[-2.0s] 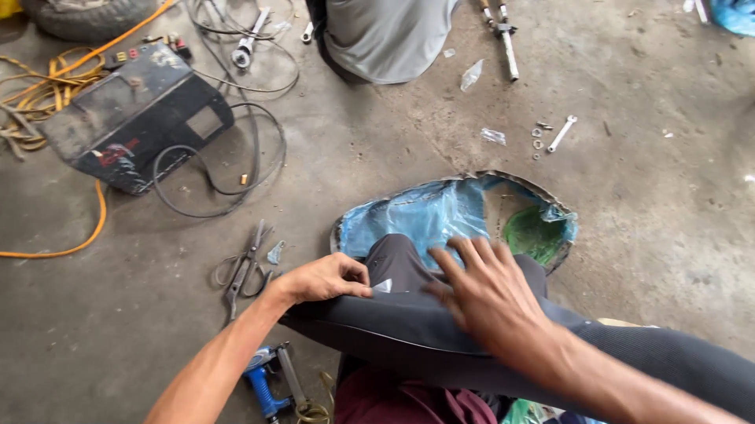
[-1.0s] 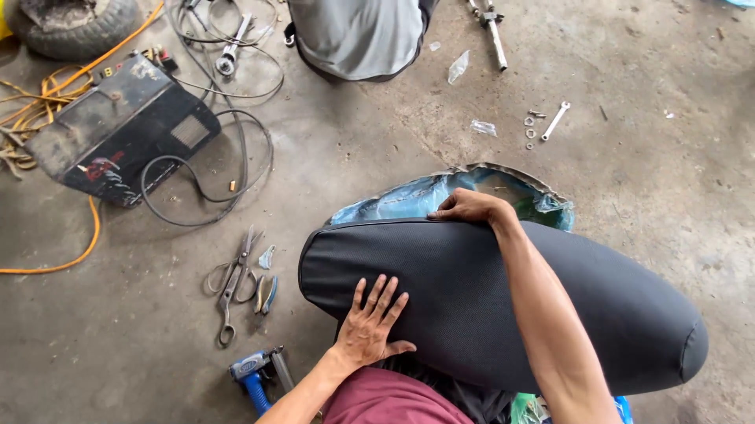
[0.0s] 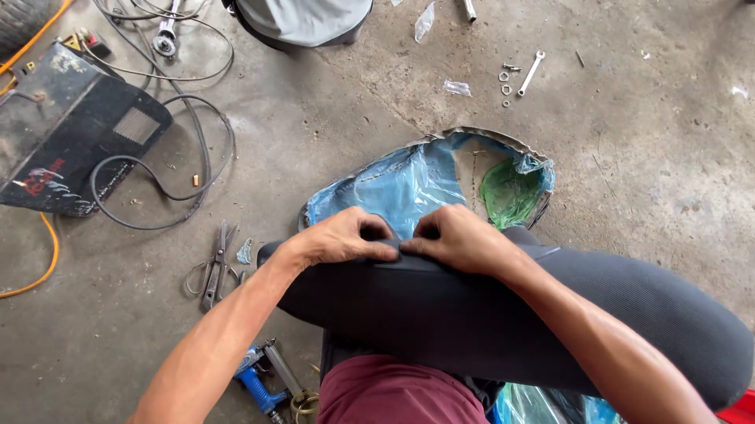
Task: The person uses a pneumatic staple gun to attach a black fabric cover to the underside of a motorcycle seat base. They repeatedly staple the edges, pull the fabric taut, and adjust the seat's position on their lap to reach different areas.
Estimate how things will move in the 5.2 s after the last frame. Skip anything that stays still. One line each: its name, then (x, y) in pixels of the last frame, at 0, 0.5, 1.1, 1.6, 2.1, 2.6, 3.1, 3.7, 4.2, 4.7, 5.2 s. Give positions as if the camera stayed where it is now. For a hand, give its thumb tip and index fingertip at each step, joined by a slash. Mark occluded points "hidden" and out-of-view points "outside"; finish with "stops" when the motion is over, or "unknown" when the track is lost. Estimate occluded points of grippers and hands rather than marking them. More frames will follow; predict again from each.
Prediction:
motorcycle seat with black cover: (507, 320) (485, 314) (482, 304) (484, 311) (468, 292) (484, 313) (492, 331) (501, 342) (499, 346) (500, 343) (499, 334)
blue pneumatic staple gun: (262, 377) (262, 377) (262, 377) (262, 377) (262, 377) (261, 373) (326, 353) (359, 340) (361, 362) (348, 357) (379, 352)
left hand: (403, 255)/(396, 243) (381, 284)/(370, 280) (378, 328)/(373, 325) (374, 326)/(378, 328) (357, 342)/(357, 311) (264, 374)/(247, 368) (322, 379)/(307, 340) (351, 369)/(340, 324) (354, 389)/(343, 344) (347, 378)/(321, 347) (374, 380)/(359, 338)
right hand: (401, 245)/(414, 249) (498, 354)/(479, 259) (457, 383)/(447, 354) (397, 358)/(394, 339) (386, 356)/(380, 330) (382, 350)/(380, 327) (389, 359)/(376, 336) (385, 366)/(380, 337) (394, 365)/(393, 345) (407, 370)/(396, 344) (408, 356)/(400, 342)

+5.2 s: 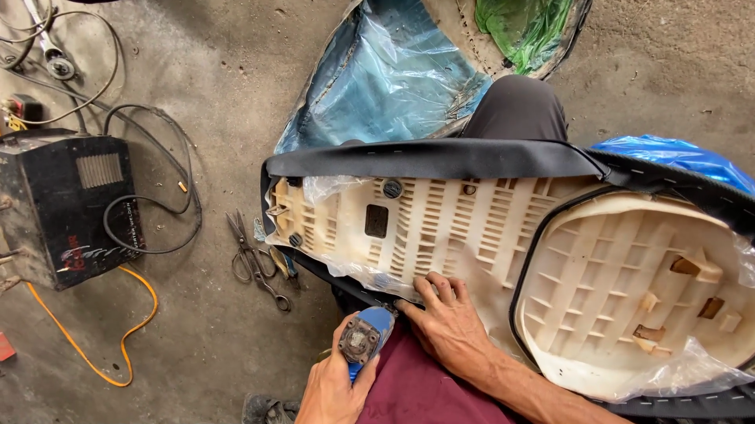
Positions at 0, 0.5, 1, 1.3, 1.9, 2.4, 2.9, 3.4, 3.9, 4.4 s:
motorcycle seat with black cover: (510, 269) (511, 260) (515, 258) (499, 257) (501, 251) (496, 254) (503, 250) (472, 381) stops
blue pneumatic staple gun: (366, 336) (363, 329) (346, 330) (344, 339) (343, 344) (362, 328) (326, 319) (284, 314) (357, 211) (360, 227)
left hand: (376, 358)/(356, 313) (373, 349)/(351, 308) (355, 350)/(337, 325) (351, 355)/(333, 314) (352, 359)/(333, 318) (368, 349)/(354, 302) (337, 336)/(343, 327) (225, 327)/(289, 311) (318, 167)/(369, 170) (313, 192)/(370, 173)
right hand: (413, 314)/(401, 301) (408, 311)/(398, 298) (400, 271)/(384, 261) (394, 317)/(422, 288) (396, 317)/(424, 307) (405, 301)/(423, 310) (398, 290)/(415, 294) (339, 388)/(324, 283) (371, 316)/(335, 255) (378, 289)/(371, 243)

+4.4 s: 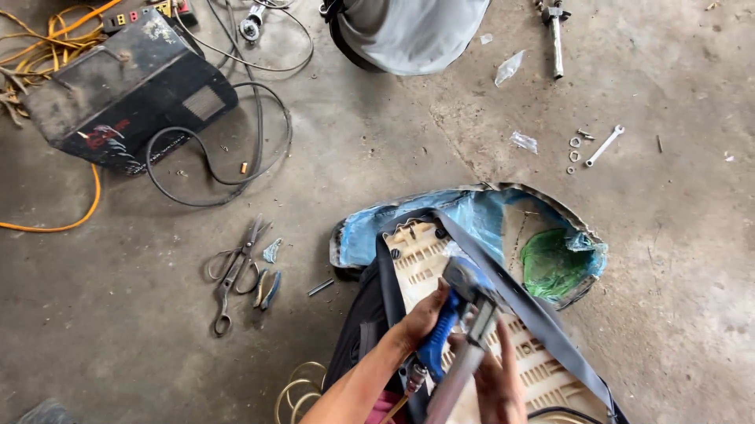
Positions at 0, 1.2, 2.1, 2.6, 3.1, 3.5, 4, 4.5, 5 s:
motorcycle seat with black cover: (495, 336) (495, 336) (495, 336) (495, 336) (495, 336) (495, 336) outside (511, 423) (512, 421)
blue pneumatic staple gun: (460, 324) (465, 336) (452, 335) (446, 341) (447, 389) (342, 361) (345, 385) (392, 375) (397, 373)
left hand: (447, 278)/(481, 295) (471, 343)/(483, 321) (412, 398)/(397, 321) (360, 369)/(399, 333) (278, 321)/(326, 323) (296, 355)/(323, 323) (339, 414)/(331, 391) (395, 394)/(393, 352) (398, 393)/(400, 355)
right hand: (487, 379)/(475, 342) (443, 393)/(457, 315) (453, 391)/(466, 317) (455, 370)/(505, 299) (452, 374)/(463, 350) outside/(440, 392) (416, 400)/(442, 390) (426, 391)/(429, 401) (434, 391)/(435, 403)

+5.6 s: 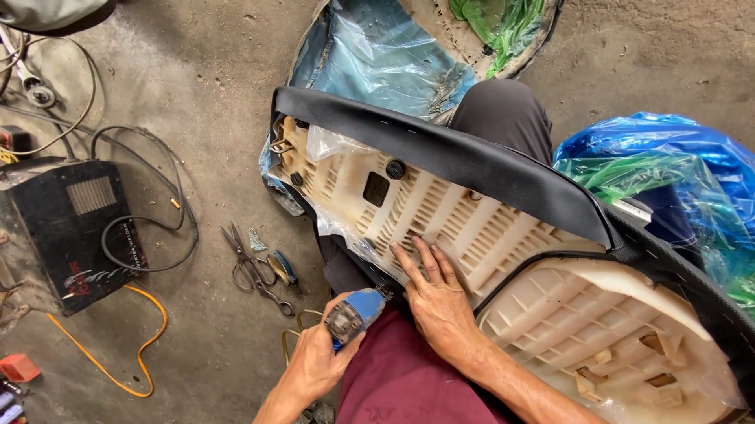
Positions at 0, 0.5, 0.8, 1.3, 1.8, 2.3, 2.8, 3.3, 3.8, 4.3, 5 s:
motorcycle seat with black cover: (507, 253) (507, 255) (505, 250) (508, 251) (505, 245) (501, 243) (497, 236) (467, 233) (473, 231) (483, 216) (446, 216)
blue pneumatic staple gun: (355, 316) (349, 329) (365, 341) (377, 324) (361, 346) (373, 329) (313, 318) (342, 344) (353, 332) (303, 313) (325, 338)
left hand: (364, 333)/(359, 301) (357, 347)/(346, 305) (374, 363)/(357, 313) (375, 350)/(373, 302) (373, 361)/(371, 322) (381, 344)/(377, 305) (330, 336)/(319, 317) (351, 362)/(342, 316) (364, 352)/(357, 306) (315, 330)/(324, 312) (331, 356)/(329, 308)
right hand: (412, 291)/(416, 291) (405, 291)/(417, 291) (402, 290)/(417, 290) (411, 288)/(419, 291) (412, 318)/(430, 307) (416, 294)/(429, 300) (394, 277)/(403, 278) (384, 320)/(414, 312) (398, 299)/(411, 304) (389, 278)/(403, 285) (375, 305)/(396, 306)

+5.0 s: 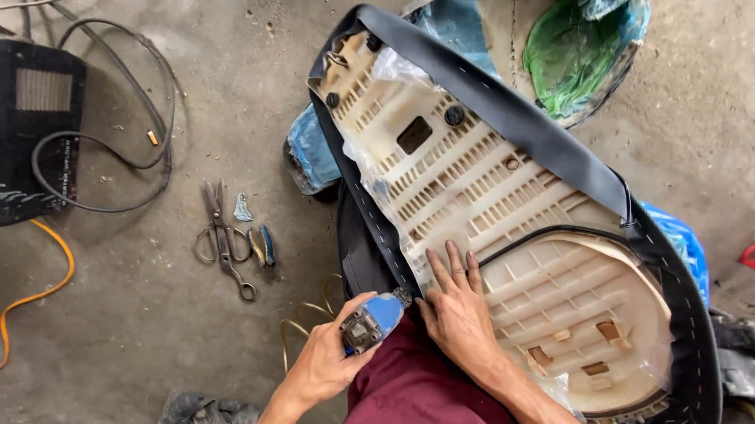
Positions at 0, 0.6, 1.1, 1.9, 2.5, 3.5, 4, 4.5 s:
motorcycle seat with black cover: (513, 230) (500, 230) (494, 221) (487, 220) (492, 218) (508, 213) (519, 196) (533, 217)
blue pneumatic staple gun: (373, 323) (388, 316) (350, 327) (380, 321) (387, 350) (295, 338) (304, 325) (281, 326)
left hand: (383, 341)/(375, 293) (396, 338)/(392, 289) (363, 343)/(355, 298) (385, 345)/(388, 298) (390, 374)/(392, 318) (310, 347)/(306, 375) (303, 307)/(315, 310) (273, 310)/(285, 309)
right hand: (414, 299)/(430, 305) (425, 296)/(431, 298) (411, 300)/(429, 301) (425, 308)/(428, 304) (431, 298)/(435, 305) (446, 285)/(429, 268) (448, 300)/(439, 284) (578, 335)/(588, 314)

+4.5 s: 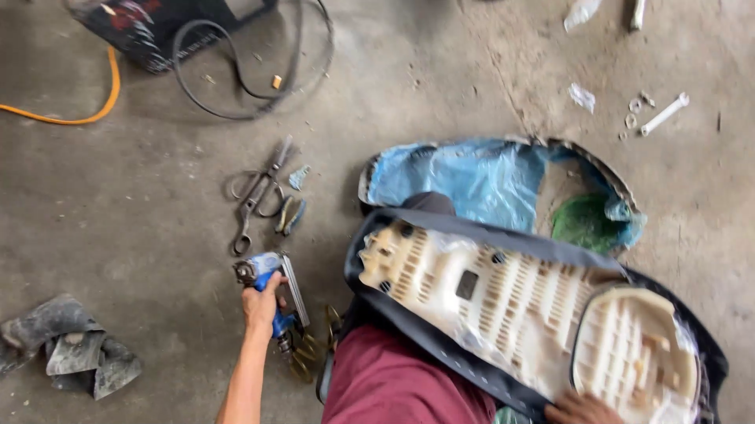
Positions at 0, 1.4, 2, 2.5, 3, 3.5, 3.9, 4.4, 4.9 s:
motorcycle seat with black cover: (537, 318) (527, 304) (528, 319) (524, 323) (523, 324) (526, 323) (519, 328) stops
blue pneumatic staple gun: (274, 292) (296, 303) (371, 310) (372, 310) (392, 315) (373, 332) (389, 327) (391, 331) (401, 325)
left hand: (278, 273)/(285, 280) (309, 290)/(304, 306) (382, 325)/(370, 293) (384, 326)/(370, 301) (398, 333)/(389, 297) (388, 351)/(369, 336) (399, 345)/(388, 307) (404, 349)/(384, 323) (412, 343)/(395, 314)
right hand: outside/(547, 413) (405, 292)/(422, 301) (397, 301)/(410, 310) (411, 304)/(417, 314) (424, 301)/(415, 305) (418, 326)/(427, 322) (416, 316)/(422, 318) stops

